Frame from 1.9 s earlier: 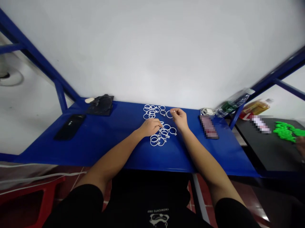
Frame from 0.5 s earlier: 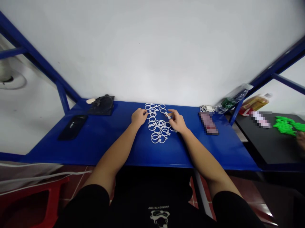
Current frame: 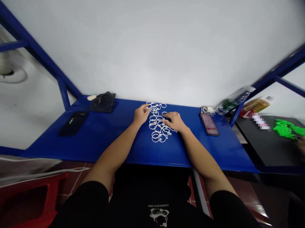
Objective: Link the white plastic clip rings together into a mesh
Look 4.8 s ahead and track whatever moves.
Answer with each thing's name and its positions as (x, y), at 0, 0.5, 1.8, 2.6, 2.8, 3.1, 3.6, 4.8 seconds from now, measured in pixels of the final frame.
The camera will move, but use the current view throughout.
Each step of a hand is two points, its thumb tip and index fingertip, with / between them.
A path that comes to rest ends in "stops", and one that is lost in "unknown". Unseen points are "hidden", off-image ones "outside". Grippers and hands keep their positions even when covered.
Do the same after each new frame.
white plastic clip ring: (149, 106) (150, 112) (152, 115) (150, 111) (150, 111) (150, 111) (152, 109) (155, 113)
white plastic clip ring: hidden hidden (170, 116) (174, 113) (174, 112) (174, 112) (175, 110) (164, 118)
left hand: (148, 109)/(149, 105) (152, 114)/(153, 111) (152, 115)/(153, 113) (153, 110)/(153, 109) (155, 111)/(154, 110) (153, 111)/(154, 108) (153, 111)/(155, 109) (151, 115)/(156, 115)
right hand: (162, 120)/(162, 116) (157, 126)/(156, 119) (169, 115)/(167, 112) (176, 111)/(173, 109) (177, 112)/(173, 110) (177, 112)/(173, 110) (177, 115)/(173, 114) (168, 117)/(166, 116)

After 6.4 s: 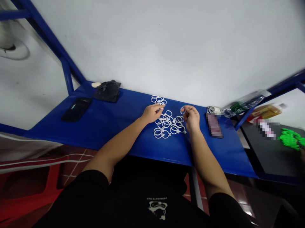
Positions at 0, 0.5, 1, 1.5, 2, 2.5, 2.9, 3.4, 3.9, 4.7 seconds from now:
white plastic clip ring: (183, 111) (177, 110) (174, 111) (170, 114) (173, 115) hidden hidden hidden hidden hidden
white plastic clip ring: hidden hidden hidden hidden hidden (165, 107) (168, 110) (179, 113) (178, 111) (177, 110)
left hand: (161, 109)/(165, 106) (160, 109)/(164, 107) (157, 108)/(163, 110) (164, 112)/(166, 107) (159, 111)/(161, 107) (166, 110)/(165, 110) (167, 113)/(167, 114) (163, 107)/(165, 102) (163, 107)/(165, 106) (159, 109)/(164, 110)
right hand: (186, 107)/(184, 107) (180, 115)/(177, 116) (174, 116)/(172, 111) (173, 115)/(169, 113) (172, 115)/(170, 111) (170, 116)/(170, 108) (169, 115)/(168, 113) (181, 109)/(181, 108) (182, 110)/(180, 111) (181, 113)/(177, 110)

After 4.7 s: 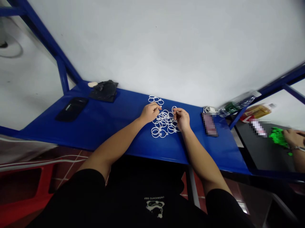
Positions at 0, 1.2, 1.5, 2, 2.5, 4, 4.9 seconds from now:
white plastic clip ring: (174, 110) (166, 113) hidden hidden hidden hidden hidden
white plastic clip ring: hidden hidden hidden hidden (166, 113) (178, 110) (179, 108)
white plastic clip ring: hidden (152, 98) (152, 98) (152, 98) (146, 102) hidden (145, 102)
left hand: (156, 109)/(161, 110) (158, 107)/(160, 104) (157, 109)/(158, 103) (157, 109)/(159, 100) (157, 109)/(159, 106) (150, 108)/(153, 107) (154, 110)/(156, 109)
right hand: (178, 113)/(174, 110) (170, 115)/(167, 114) (169, 115)/(166, 114) (168, 116)/(165, 114) (168, 116)/(166, 115) (180, 109)/(179, 107) (180, 113)/(178, 113)

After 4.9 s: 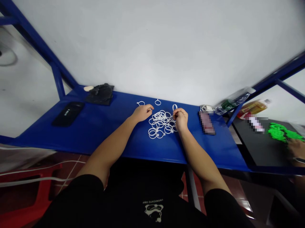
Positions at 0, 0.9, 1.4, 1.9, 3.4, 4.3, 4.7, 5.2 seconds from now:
white plastic clip ring: (175, 108) (170, 109) (168, 110) (168, 109) hidden hidden hidden hidden
white plastic clip ring: (142, 103) (142, 103) (142, 103) (142, 103) (150, 103) (150, 101) (149, 106) (149, 106)
white plastic clip ring: (158, 103) (158, 103) (158, 103) (158, 103) (166, 103) (177, 112) (179, 111) (172, 112)
left hand: (150, 111)/(153, 110) (151, 105)/(153, 103) (149, 107)/(153, 108) (155, 114)/(160, 116) (149, 104)/(148, 103) (145, 104)/(147, 102) (143, 106)/(147, 105) (146, 107)/(150, 108)
right hand: (176, 112)/(174, 112) (170, 114)/(168, 113) (168, 116)/(164, 115) (166, 115)/(163, 110) (165, 100)/(167, 95) (181, 112)/(181, 111) (183, 113)/(184, 112) (174, 113)/(170, 109)

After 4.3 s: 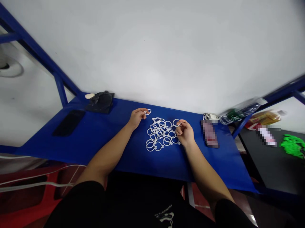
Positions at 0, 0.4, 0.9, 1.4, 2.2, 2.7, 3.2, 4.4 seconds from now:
cluster of white plastic clip rings: (162, 134) (162, 134) (162, 134) (160, 133) (158, 136) (158, 136) (157, 138) (157, 139)
left hand: (144, 113)/(147, 111) (142, 115)/(146, 114) (145, 116)/(150, 117) (157, 125)/(159, 120) (160, 129)/(162, 123) (155, 122)/(160, 122) (160, 128)/(165, 128) (164, 130)/(165, 129)
right hand: (181, 123)/(181, 122) (183, 124)/(184, 123) (174, 124)/(170, 119) (165, 131)/(167, 117) (164, 130)/(162, 122) (164, 129)/(163, 123) (161, 132)/(161, 123) (165, 131)/(165, 129)

